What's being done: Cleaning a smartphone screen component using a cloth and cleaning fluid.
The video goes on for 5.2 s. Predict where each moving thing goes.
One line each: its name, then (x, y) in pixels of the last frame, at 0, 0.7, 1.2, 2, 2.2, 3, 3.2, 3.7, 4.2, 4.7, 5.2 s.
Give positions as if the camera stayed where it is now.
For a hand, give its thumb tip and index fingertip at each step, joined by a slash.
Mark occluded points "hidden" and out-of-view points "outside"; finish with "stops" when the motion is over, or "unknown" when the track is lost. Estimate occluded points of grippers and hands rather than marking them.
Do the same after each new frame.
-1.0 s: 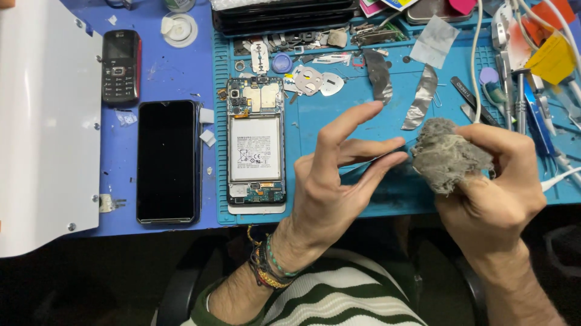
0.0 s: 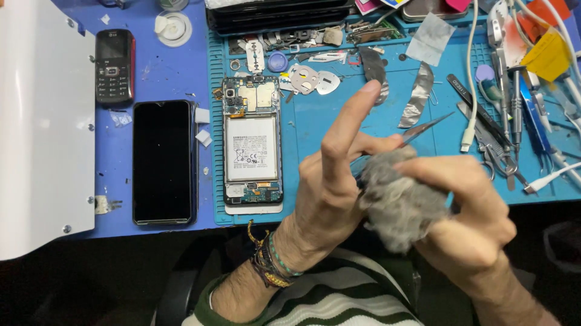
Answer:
black smartphone screen panel: (399, 145) (402, 140) (401, 138) (401, 138) (396, 147) (425, 138) (448, 102) (376, 148) (396, 172) (400, 176) (402, 167)
frayed grey cleaning cloth: (401, 199) (413, 187) (410, 184) (415, 184) (453, 151) (506, 115) (476, 153) (502, 138) (472, 174) (481, 151) (503, 168)
left hand: (406, 158)/(367, 110) (406, 156)/(370, 111) (400, 149)/(374, 110) (396, 156)/(369, 118) (397, 152)/(371, 124) (426, 179)/(375, 89) (424, 193)/(379, 74) (410, 149)/(417, 99) (416, 174)/(433, 137) (427, 167)/(436, 142) (423, 162)/(432, 134)
right hand: (389, 202)/(405, 205) (403, 193)/(421, 198) (398, 185)/(416, 190) (404, 179)/(427, 188) (440, 152)/(448, 154) (472, 133)/(484, 108) (477, 139)/(465, 114) (488, 142)/(505, 122) (448, 152)/(468, 154) (461, 142)/(474, 151) (470, 175)/(478, 160)

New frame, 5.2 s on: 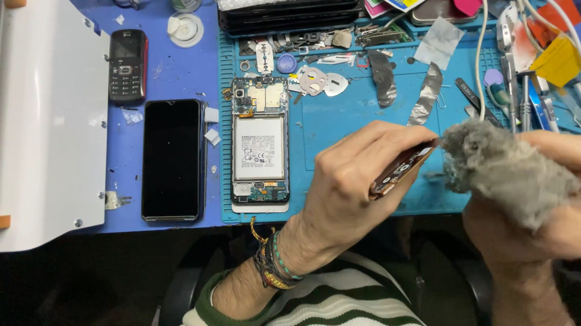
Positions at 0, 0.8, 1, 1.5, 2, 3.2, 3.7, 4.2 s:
black smartphone screen panel: (403, 168) (406, 162) (388, 144) (375, 161) (375, 156) (374, 146) (348, 148) (352, 135)
frayed grey cleaning cloth: (504, 170) (469, 162) (502, 157) (419, 150) (399, 159) (386, 157) (438, 223) (385, 216)
left hand: (423, 163)/(432, 136) (416, 166)/(432, 128) (440, 162)/(427, 106) (336, 114)/(424, 91) (336, 127)/(415, 78) (322, 118)/(395, 65) (268, 101)/(330, 49) (297, 107)/(343, 52)
right hand: (472, 178)/(479, 163) (442, 155)/(463, 157) (477, 142)/(481, 145) (416, 163)/(414, 151) (385, 170)/(393, 168) (386, 175)/(392, 170) (425, 233)/(454, 230) (386, 223)/(405, 219)

